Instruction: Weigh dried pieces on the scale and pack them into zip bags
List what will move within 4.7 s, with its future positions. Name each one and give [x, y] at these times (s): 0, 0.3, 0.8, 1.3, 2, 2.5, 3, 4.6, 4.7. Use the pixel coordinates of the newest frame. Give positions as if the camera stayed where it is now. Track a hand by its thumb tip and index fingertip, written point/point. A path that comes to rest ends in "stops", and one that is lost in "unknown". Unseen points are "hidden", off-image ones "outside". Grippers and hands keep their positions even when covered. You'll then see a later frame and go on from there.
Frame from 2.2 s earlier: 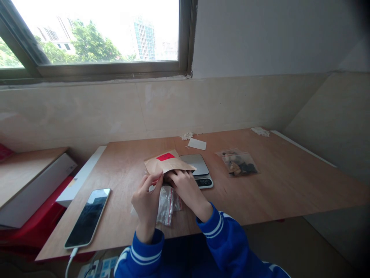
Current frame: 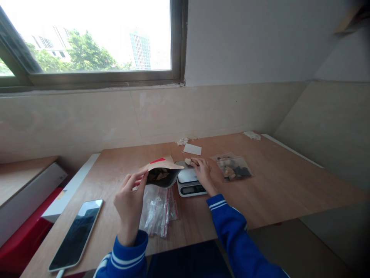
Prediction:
left hand: [147, 175]/[147, 173] [148, 175]/[147, 173] [147, 174]/[147, 172] [146, 172]/[146, 170] [148, 175]/[147, 172] [153, 184]/[153, 182] [151, 185]/[151, 183] [148, 188]/[147, 184] [148, 187]/[147, 184]
right hand: [193, 164]/[191, 160] [192, 172]/[192, 165] [182, 155]/[178, 154] [177, 156]/[173, 155] [193, 153]/[189, 150] unknown

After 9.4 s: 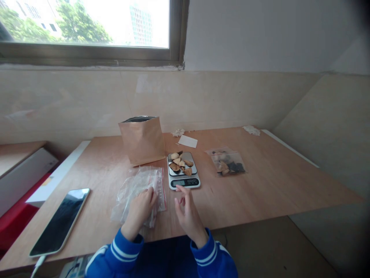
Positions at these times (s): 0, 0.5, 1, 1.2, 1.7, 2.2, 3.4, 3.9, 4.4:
clear zip bag with red seal: [138, 195] [147, 194] [148, 175] [156, 173] [161, 167] stops
bunch of dried slices: [180, 164] [180, 164] [180, 164] [180, 164] [174, 159] [181, 158] [181, 164] [179, 161] [175, 158]
left hand: [155, 193]/[154, 198] [163, 192]/[163, 201] [151, 159]/[147, 172] [157, 156]/[156, 166] [165, 156]/[165, 166] [154, 155]/[153, 168] [151, 157]/[151, 169] stops
right hand: [179, 199]/[178, 186] [168, 195]/[168, 198] [189, 172]/[187, 166] [189, 175]/[187, 169] [169, 162]/[171, 158] [167, 166]/[161, 161] [189, 165]/[185, 161] [168, 154]/[167, 147] [184, 191]/[183, 183]

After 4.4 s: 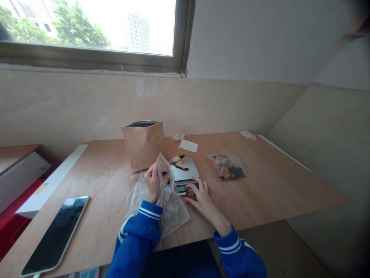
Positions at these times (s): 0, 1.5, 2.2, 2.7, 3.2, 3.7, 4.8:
clear zip bag with red seal: [165, 173] [164, 173] [164, 173] [164, 174] [164, 175] [164, 178] [176, 171]
bunch of dried slices: [179, 163] [181, 159] [165, 174] [165, 174] [164, 172] hidden [176, 174]
left hand: [156, 164]/[156, 176] [157, 165]/[156, 176] [153, 164]/[156, 173] [153, 164]/[156, 174] [153, 164]/[156, 175] [155, 168]/[159, 178] [161, 163]/[165, 166]
right hand: [187, 196]/[186, 188] [178, 161]/[180, 153] [175, 160]/[172, 156] [171, 151]/[170, 150] [158, 160]/[158, 159] [157, 166]/[157, 170] [194, 162]/[184, 164]

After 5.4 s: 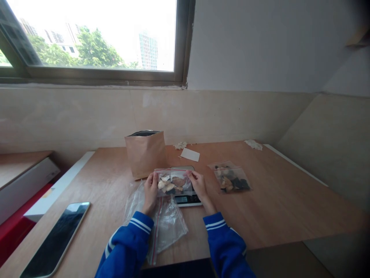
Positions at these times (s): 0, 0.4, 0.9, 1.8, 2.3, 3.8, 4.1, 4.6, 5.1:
clear zip bag with red seal: [174, 181] [174, 184] [174, 184] [175, 185] [174, 186] [172, 186] [173, 186] [175, 189] [175, 190]
bunch of dried slices: [173, 184] [174, 186] [174, 186] [175, 188] [173, 189] [171, 189] [171, 189] [175, 191] [175, 193]
left hand: [157, 174]/[161, 176] [158, 176]/[160, 180] [157, 176]/[158, 178] [159, 177]/[159, 179] [159, 177]/[158, 182] [157, 176]/[156, 178] [158, 177]/[157, 178] [164, 179]/[164, 181] [164, 180]/[164, 181]
right hand: [187, 171]/[183, 177] [188, 173]/[187, 175] [191, 172]/[186, 173] [191, 173]/[189, 175] [188, 176]/[188, 176] [184, 179]/[183, 176] [185, 178]/[183, 177] [186, 175]/[185, 177] [183, 178]/[183, 179]

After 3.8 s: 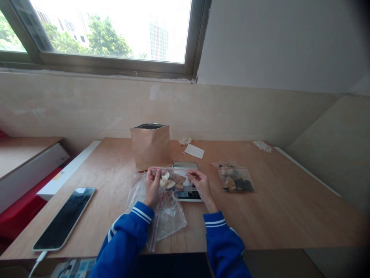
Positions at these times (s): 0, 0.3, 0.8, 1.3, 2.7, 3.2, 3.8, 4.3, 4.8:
clear zip bag with red seal: [175, 180] [175, 180] [177, 183] [177, 184] [178, 188] [178, 188] [179, 189] [182, 187] [183, 187]
bunch of dried slices: [173, 182] [174, 182] [177, 185] [177, 187] [177, 190] [178, 191] stops
left hand: [160, 169]/[159, 171] [161, 170]/[160, 171] [166, 172]/[167, 175] [167, 173]/[166, 174] [172, 178]/[172, 178] [173, 178]/[172, 179] [175, 181]/[175, 181] [176, 178]/[176, 179] [172, 176]/[174, 177]
right hand: [187, 174]/[186, 172] [188, 173]/[186, 172] [189, 171]/[188, 172] [186, 173]/[186, 174] [183, 177]/[183, 179] [182, 177]/[183, 180] [181, 179]/[181, 181] [186, 177]/[185, 175] [194, 172]/[192, 170]

